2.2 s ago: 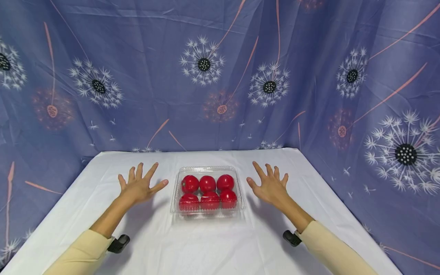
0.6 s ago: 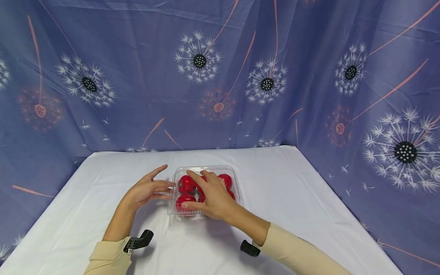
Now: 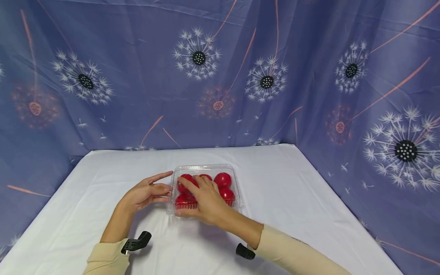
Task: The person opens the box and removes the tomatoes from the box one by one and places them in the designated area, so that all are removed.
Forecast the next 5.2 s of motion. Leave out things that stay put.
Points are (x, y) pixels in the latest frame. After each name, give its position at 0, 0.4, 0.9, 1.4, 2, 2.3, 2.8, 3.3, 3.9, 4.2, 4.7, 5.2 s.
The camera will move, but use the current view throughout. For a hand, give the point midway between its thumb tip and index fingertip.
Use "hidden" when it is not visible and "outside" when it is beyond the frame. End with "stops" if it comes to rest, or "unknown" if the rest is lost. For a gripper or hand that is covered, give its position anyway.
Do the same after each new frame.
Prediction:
right hand: (175, 197) (173, 200) (172, 202) (170, 203) (170, 202) (171, 202) (171, 201) (173, 202) (173, 200) (173, 201) (177, 200) (197, 195)

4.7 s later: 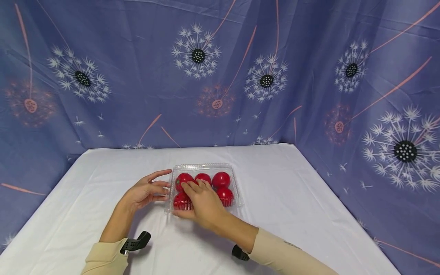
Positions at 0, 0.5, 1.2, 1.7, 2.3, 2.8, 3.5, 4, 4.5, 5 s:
clear plastic box lid: (203, 184) (203, 182) (204, 177) (203, 172) (202, 165) (203, 155) (201, 145) (201, 143) (201, 145) (201, 150)
right hand: (176, 199) (196, 194) (221, 185) (233, 182) (235, 172) (234, 153) (234, 141) (231, 150) (229, 155) (229, 158)

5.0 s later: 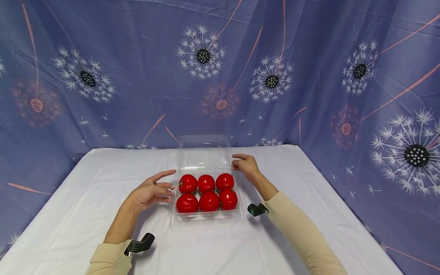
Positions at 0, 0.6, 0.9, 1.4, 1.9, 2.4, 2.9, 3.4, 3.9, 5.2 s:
right hand: (233, 159) (234, 163) (235, 160) (226, 157) (200, 163) (184, 171) (181, 181) (182, 183) stops

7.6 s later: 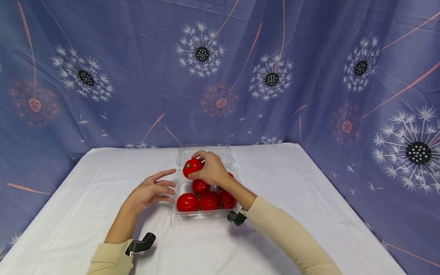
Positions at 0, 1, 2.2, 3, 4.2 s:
red tomato: (193, 168) (226, 160) (257, 165) (252, 162) (254, 163)
right hand: (189, 168) (223, 160) (258, 164) stops

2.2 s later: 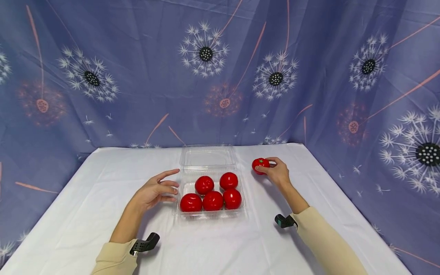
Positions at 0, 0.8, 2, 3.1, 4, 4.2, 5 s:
right hand: (262, 164) (258, 160) (260, 163) (257, 152) (212, 164) (203, 171) (196, 185)

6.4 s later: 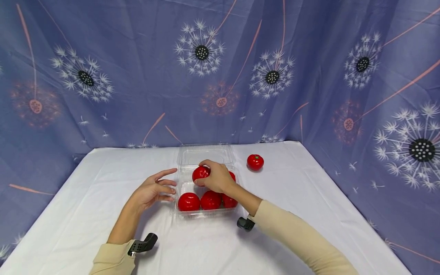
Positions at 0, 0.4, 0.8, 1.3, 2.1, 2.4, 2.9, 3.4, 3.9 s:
red tomato: (201, 176) (214, 160) (229, 157) (246, 153) (264, 155) (268, 154) (271, 156) (273, 159) (273, 162)
right hand: (196, 174) (209, 158) (224, 154) (244, 152) (261, 152) (263, 149) (269, 149) (272, 153) (271, 157)

